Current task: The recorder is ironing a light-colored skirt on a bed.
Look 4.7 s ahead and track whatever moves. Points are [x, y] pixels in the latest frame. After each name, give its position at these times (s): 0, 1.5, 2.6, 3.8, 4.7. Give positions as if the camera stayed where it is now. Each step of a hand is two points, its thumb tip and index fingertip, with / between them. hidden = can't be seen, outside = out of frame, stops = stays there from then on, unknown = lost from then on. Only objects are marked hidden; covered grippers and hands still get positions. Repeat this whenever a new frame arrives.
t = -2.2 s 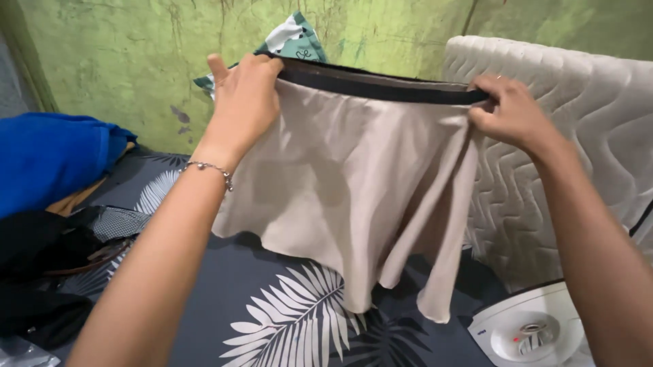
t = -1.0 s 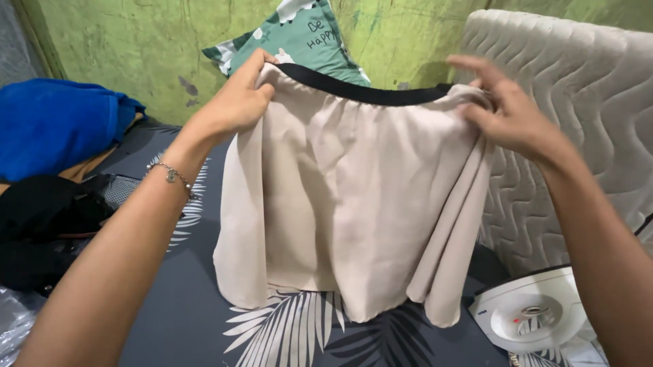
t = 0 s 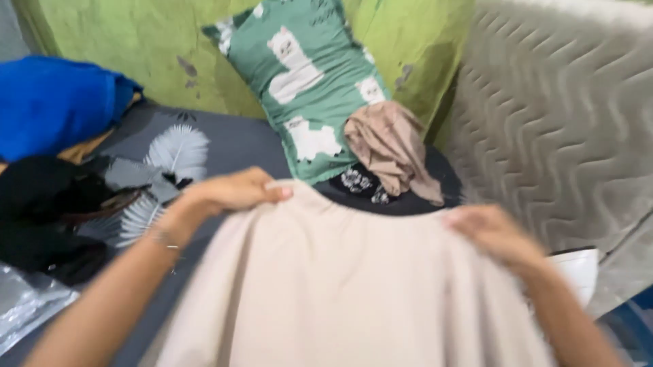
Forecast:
beige skirt with black waistband: [352, 296] [310, 364] stops
white electric iron: [573, 277] [573, 277] [311, 311] [336, 309] [424, 256]
left hand: [290, 193]/[279, 212] outside/[338, 327] [278, 338]/[252, 275] [277, 339]/[250, 277] [247, 322]/[237, 290]
right hand: [454, 224]/[449, 229] [609, 355]/[607, 351] [313, 308]/[312, 274] [341, 293]/[340, 264] [429, 232]/[441, 213]

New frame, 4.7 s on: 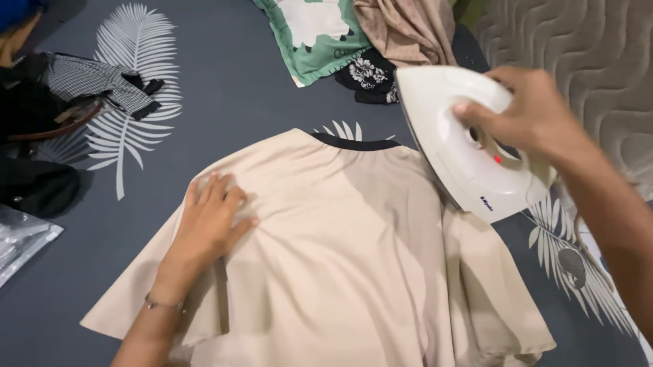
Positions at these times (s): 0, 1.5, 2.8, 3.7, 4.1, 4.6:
white electric iron: [471, 143] [372, 228] [377, 176] [385, 186] [414, 173] [382, 256]
left hand: [259, 224]/[242, 194] [202, 236]/[200, 236] outside outside [304, 247]/[297, 210] [294, 254]/[262, 196]
right hand: [460, 117]/[475, 93] [345, 247]/[356, 211] [354, 176]/[373, 151] [358, 178]/[380, 154] [395, 155]/[407, 117] [358, 230]/[350, 193]

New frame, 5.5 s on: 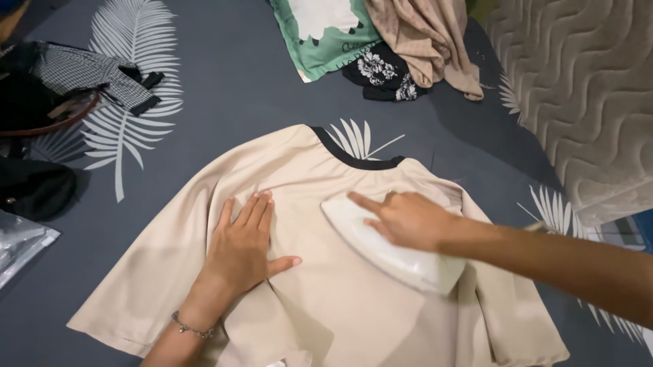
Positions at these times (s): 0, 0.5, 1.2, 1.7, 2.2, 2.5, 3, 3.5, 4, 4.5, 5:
beige skirt with black waistband: [326, 260] [326, 260] [326, 260] [331, 261] [316, 264] [316, 263] [325, 264] [325, 264] [313, 266] [318, 287] [330, 271]
white electric iron: [396, 243] [393, 246] [507, 137] [390, 275] [404, 201] [516, 112] [530, 141] [534, 144] [539, 152] stops
left hand: [298, 261]/[266, 198] [296, 263]/[265, 200] [279, 263]/[262, 217] [202, 307]/[192, 303] [38, 295]/[53, 284] [162, 243]/[161, 224] [287, 262]/[290, 225] [298, 235]/[302, 209] [280, 152]/[264, 134] [281, 234]/[273, 217] [258, 165]/[259, 159]
right hand: [369, 224]/[350, 191] [373, 242]/[341, 212] [510, 114]/[518, 73] [382, 265]/[354, 229] [374, 185]/[368, 151] [525, 90]/[541, 84] [528, 142]/[548, 140] [519, 169]/[532, 154] [480, 216]/[482, 197] [456, 275]/[444, 273] [434, 177]/[429, 169]

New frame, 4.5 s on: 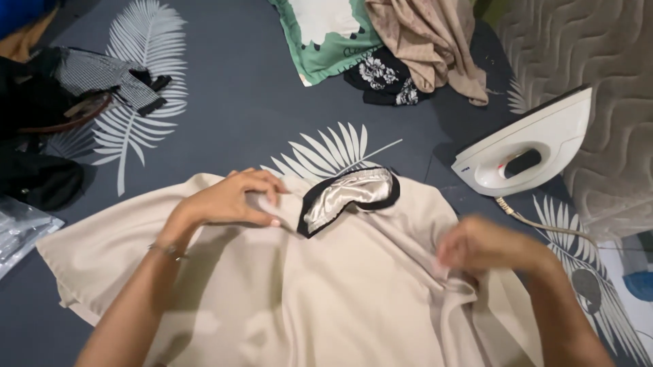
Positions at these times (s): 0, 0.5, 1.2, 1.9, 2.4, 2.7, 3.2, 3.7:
beige skirt with black waistband: [306, 280] [316, 265] outside [319, 172] [317, 233] [311, 227] stops
left hand: [275, 226]/[269, 209] [254, 158]/[256, 153] [219, 26]/[229, 24] [186, 278]/[199, 263] [197, 326]/[181, 326] [297, 243]/[306, 208] [171, 245]/[165, 228] [289, 360]/[291, 332]
right hand: [448, 279]/[437, 276] [430, 179]/[425, 170] [516, 38]/[512, 33] [400, 288]/[389, 272] outside/[414, 366] [347, 218]/[331, 195] [381, 269]/[373, 252] [392, 259]/[385, 248]

